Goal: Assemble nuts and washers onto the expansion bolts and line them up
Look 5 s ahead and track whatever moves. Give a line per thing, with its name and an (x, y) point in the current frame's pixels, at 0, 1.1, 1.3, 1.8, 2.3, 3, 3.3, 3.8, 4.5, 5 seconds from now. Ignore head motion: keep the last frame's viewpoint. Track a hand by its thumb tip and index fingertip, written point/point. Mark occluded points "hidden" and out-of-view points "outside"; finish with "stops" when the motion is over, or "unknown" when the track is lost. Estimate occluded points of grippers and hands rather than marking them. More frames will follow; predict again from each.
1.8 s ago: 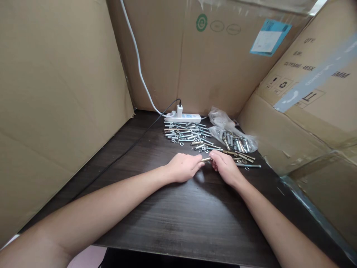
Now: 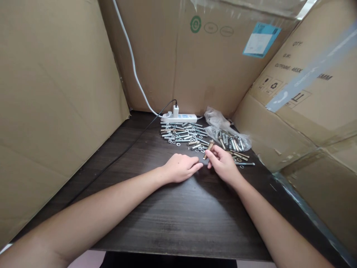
silver expansion bolt: (244, 164) (244, 164) (244, 164) (241, 161) (229, 158) (205, 160) (193, 157) (188, 148) (190, 150) (192, 150)
small silver washer: (242, 167) (242, 167) (242, 167) (242, 167) (234, 168) hidden hidden hidden hidden (204, 170)
left hand: (202, 166)/(194, 168) (198, 167)/(191, 171) (198, 166)/(191, 171) (198, 165)/(189, 170) (198, 165)/(190, 171) (192, 161)/(193, 160) (185, 159)/(184, 158) (186, 156)/(185, 155) stops
right hand: (207, 152)/(208, 157) (231, 150)/(233, 152) (249, 157)/(249, 158) (248, 166)/(245, 165) (237, 166)/(234, 166) (208, 167)/(204, 165) (199, 158)/(194, 157) (197, 157)/(191, 155) (197, 157)/(191, 152) (203, 155)/(198, 152)

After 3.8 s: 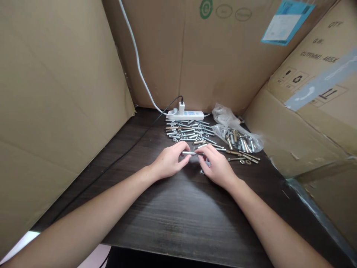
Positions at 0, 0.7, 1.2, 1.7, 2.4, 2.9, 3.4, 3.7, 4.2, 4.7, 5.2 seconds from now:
silver expansion bolt: (191, 153) (193, 154) (195, 154) (184, 153) (186, 156) (189, 160) (192, 165) stops
silver hex nut: (202, 172) (202, 172) (202, 172) (202, 172) (202, 172) (202, 172) (202, 172) (202, 172) (202, 172) (203, 172) (199, 163)
small silver washer: hidden hidden (208, 172) (208, 172) (208, 170) (202, 161) (197, 163) stops
left hand: (190, 157)/(189, 155) (190, 153)/(188, 156) (190, 156)/(187, 156) (188, 154)/(186, 154) (191, 157)/(187, 158) (193, 162)/(190, 161) (196, 168)/(191, 169) (196, 168)/(192, 169) (198, 170)/(192, 169) (196, 166)/(193, 169) (196, 167)/(192, 170)
right hand: (201, 157)/(195, 155) (201, 158)/(195, 153) (208, 156)/(202, 153) (213, 173)/(207, 171) (211, 174)/(210, 171) (203, 163)/(204, 163) (199, 163)/(201, 163) (198, 164)/(200, 164) (198, 164)/(199, 166) (206, 175)/(203, 171) (202, 167)/(199, 160)

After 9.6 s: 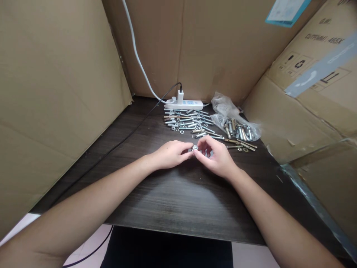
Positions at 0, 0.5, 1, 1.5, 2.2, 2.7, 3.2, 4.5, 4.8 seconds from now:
silver expansion bolt: (191, 150) (191, 149) (190, 149) (189, 149) (190, 149) (190, 148) (190, 148) (184, 147) (193, 142)
silver hex nut: (195, 148) (195, 148) (195, 148) (194, 147) (195, 147) (195, 147) (195, 147) (183, 145) (191, 138)
small silver washer: (194, 149) (193, 149) (194, 149) (193, 148) (194, 148) (194, 148) (194, 148) hidden (192, 138)
left hand: (195, 154)/(189, 157) (194, 155)/(192, 156) (195, 156)/(192, 155) (195, 157)/(194, 150) (195, 156)/(194, 148) (193, 153)/(194, 148) (189, 149)/(194, 144) (181, 137)/(184, 139) (179, 138)/(182, 141)
right hand: (196, 153)/(198, 150) (194, 152)/(195, 147) (273, 176)/(274, 176) (290, 187)/(286, 185) (278, 180)/(277, 175) (273, 180)/(276, 177) unknown

